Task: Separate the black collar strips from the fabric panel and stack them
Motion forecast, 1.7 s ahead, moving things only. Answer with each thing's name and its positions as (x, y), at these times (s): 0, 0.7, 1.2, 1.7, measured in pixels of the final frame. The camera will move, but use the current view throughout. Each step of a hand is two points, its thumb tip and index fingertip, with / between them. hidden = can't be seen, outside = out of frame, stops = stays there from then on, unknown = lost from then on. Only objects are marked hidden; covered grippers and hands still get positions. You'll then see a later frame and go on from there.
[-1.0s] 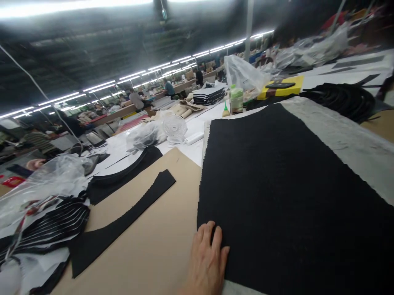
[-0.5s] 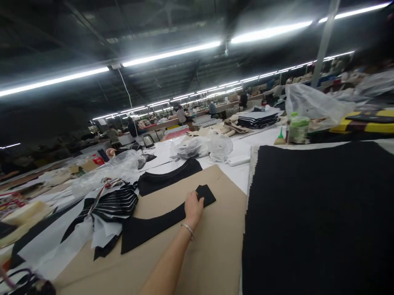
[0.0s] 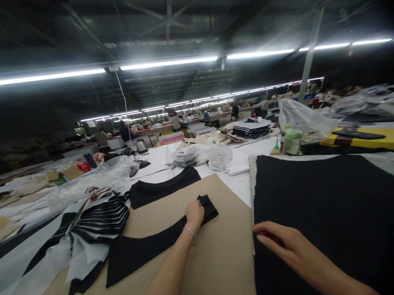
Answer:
right hand: (260, 239)/(254, 237) (208, 208)/(202, 202) (201, 212)/(198, 206) (197, 213)/(194, 208)

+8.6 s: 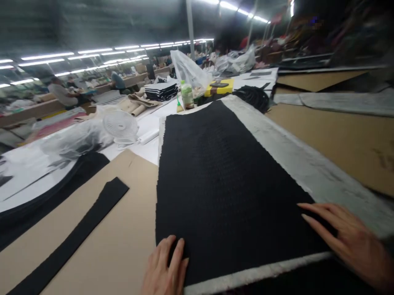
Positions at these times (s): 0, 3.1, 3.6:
black collar strip: (71, 243) (9, 285) outside
left hand: (185, 258)/(183, 240) (102, 193)/(110, 193) (105, 186)/(105, 194)
right hand: (313, 222)/(304, 207) (113, 239)/(114, 248) (113, 182)/(105, 185)

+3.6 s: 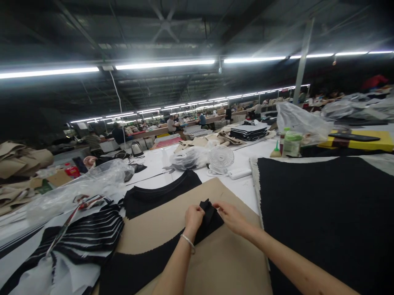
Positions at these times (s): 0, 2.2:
right hand: (221, 210)/(211, 208) (213, 224)/(203, 217)

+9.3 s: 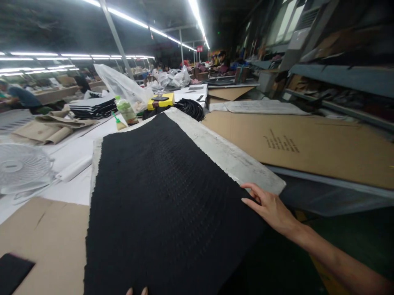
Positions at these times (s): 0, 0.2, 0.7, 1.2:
right hand: (246, 197)/(242, 190) (246, 197)/(241, 189) (246, 198)/(241, 194) (238, 209)/(232, 197)

